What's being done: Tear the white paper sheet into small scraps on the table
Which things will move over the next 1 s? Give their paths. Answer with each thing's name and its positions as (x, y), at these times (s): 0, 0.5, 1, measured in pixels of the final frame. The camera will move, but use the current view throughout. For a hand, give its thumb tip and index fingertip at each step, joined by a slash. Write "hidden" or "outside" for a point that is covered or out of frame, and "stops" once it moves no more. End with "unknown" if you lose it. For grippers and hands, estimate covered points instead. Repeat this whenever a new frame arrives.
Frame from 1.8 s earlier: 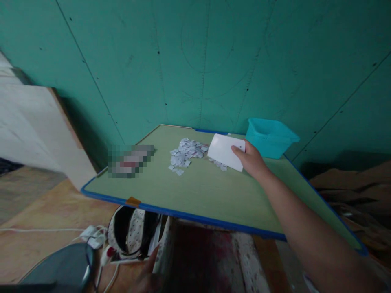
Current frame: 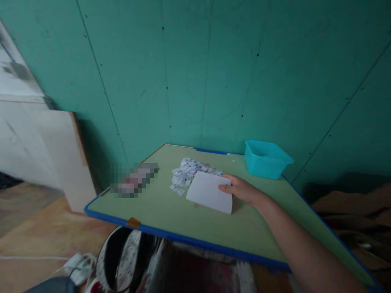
white paper sheet: (210, 192) (202, 207) (201, 204)
right hand: (219, 189)/(216, 183) (212, 202)/(210, 198) (211, 200)/(207, 193)

